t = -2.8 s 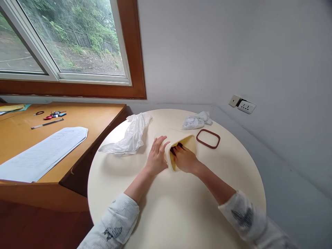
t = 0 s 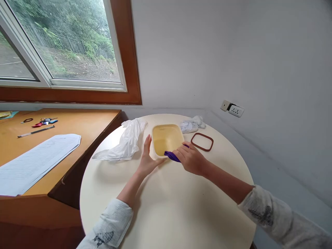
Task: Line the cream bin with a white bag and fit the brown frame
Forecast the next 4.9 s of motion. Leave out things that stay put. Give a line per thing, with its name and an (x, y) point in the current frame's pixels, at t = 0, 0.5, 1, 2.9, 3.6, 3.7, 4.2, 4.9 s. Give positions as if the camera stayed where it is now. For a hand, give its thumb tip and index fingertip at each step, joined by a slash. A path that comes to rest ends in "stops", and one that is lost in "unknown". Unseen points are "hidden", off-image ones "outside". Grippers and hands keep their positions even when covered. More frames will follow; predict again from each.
cream plastic bin: (168, 141) (171, 144) (174, 146) (168, 148) (169, 153) (170, 153) (169, 152) (166, 137)
purple cloth: (173, 156) (156, 159) (164, 154) (160, 157) (158, 132) (160, 131) (187, 144) (202, 156)
right hand: (179, 155)/(172, 154) (161, 164)/(159, 162) (169, 161)/(169, 159) (168, 155)/(165, 171) (162, 132)/(153, 129) (166, 133)/(157, 130) (193, 153)/(181, 146) (203, 153)/(203, 156)

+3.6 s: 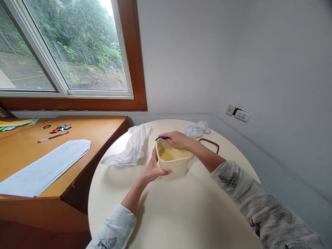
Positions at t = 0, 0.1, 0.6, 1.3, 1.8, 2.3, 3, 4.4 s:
cream plastic bin: (174, 159) (174, 159) (174, 158) (171, 143) stops
purple cloth: (162, 138) (165, 137) (191, 150) (207, 162) (213, 164) (212, 163) (183, 167) (184, 164)
brown square frame: (209, 147) (209, 147) (209, 147) (209, 148) (203, 175) (200, 186) (196, 180) (190, 183)
left hand: (172, 170)/(161, 143) (172, 170)/(160, 143) (172, 170)/(160, 142) (166, 157)/(153, 143) (171, 163)/(170, 165) (188, 171)/(185, 170) (177, 157)/(187, 159) (179, 174)/(183, 162)
right hand: (167, 138)/(158, 135) (170, 139)/(161, 136) (197, 160)/(185, 152) (209, 160)/(209, 163) (217, 158)/(212, 157) (217, 157)/(212, 155) (180, 169)/(178, 158) (191, 165)/(181, 158)

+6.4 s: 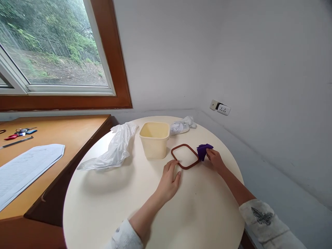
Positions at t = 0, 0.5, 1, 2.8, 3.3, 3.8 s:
cream plastic bin: (155, 140) (155, 140) (155, 140) (152, 145) (155, 151) (155, 151)
purple cloth: (204, 151) (215, 151) (217, 151) (218, 161) stops
left hand: (179, 172)/(180, 161) (178, 172)/(180, 162) (177, 174)/(180, 164) (147, 155)/(140, 145) (133, 150)/(126, 140) (125, 157)/(114, 143)
right hand: (206, 148)/(206, 155) (217, 146)/(211, 145) (213, 145)/(216, 150) unknown

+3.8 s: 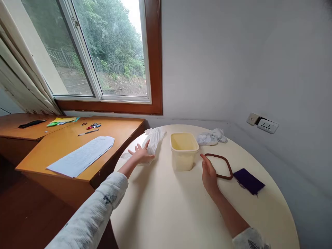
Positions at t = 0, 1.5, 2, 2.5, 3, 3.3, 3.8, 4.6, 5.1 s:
loose white plastic bag: (149, 145) (172, 202) (235, 141) (241, 124) (194, 126) (189, 127) (183, 135) (172, 158) (182, 146)
left hand: (155, 156)/(148, 142) (149, 167)/(139, 153) (179, 131)/(177, 136) (197, 137)/(196, 135) (183, 119)/(180, 126) (188, 108)/(188, 119) (173, 115)/(175, 118) (155, 141)/(157, 144) (166, 129)/(166, 132)

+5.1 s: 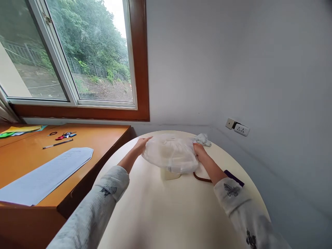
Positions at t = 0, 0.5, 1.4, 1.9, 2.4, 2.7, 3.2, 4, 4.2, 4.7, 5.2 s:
cream plastic bin: (171, 163) (171, 163) (171, 162) (173, 166) (176, 176) (176, 179) (176, 179) (176, 177) (178, 177) stops
loose white plastic bag: (170, 154) (168, 166) (169, 171) (170, 176) (173, 187) (173, 191) (176, 191) (175, 183) (176, 183) (179, 185) (180, 185)
left hand: (154, 137)/(153, 140) (150, 151)/(148, 148) (170, 183)/(165, 158) (171, 189)/(166, 160) (166, 204)/(166, 168) (158, 178)/(160, 158) (172, 189)/(167, 193) (165, 188)/(163, 195) (165, 185)/(163, 192) (170, 189)/(170, 193) (168, 186)/(169, 191)
right hand: (190, 140)/(188, 141) (188, 153)/(187, 152) (170, 180)/(172, 165) (172, 186)/(175, 166) (179, 197)/(180, 172) (197, 179)/(193, 166) (186, 187)/(185, 190) (183, 188)/(171, 176) (183, 186)/(171, 169) (174, 184)/(167, 173) unknown

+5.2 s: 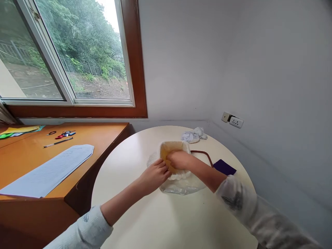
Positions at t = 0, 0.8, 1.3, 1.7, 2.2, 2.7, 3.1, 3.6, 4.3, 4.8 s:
cream plastic bin: (175, 165) (175, 163) (174, 163) (175, 163) (173, 162) (172, 160) (172, 162) (173, 164) (173, 171) (173, 171)
loose white plastic bag: (176, 172) (176, 170) (175, 170) (177, 170) (177, 170) (175, 168) (175, 169) (175, 171) (176, 184) (176, 183)
left hand: (165, 173)/(166, 177) (170, 173)/(170, 176) (168, 171)/(168, 175) (167, 171)/(166, 176) (163, 173)/(163, 176) (166, 175)/(166, 174) (165, 175)/(165, 175) (167, 179)/(167, 178) (167, 177)/(164, 175) (169, 166)/(162, 170)

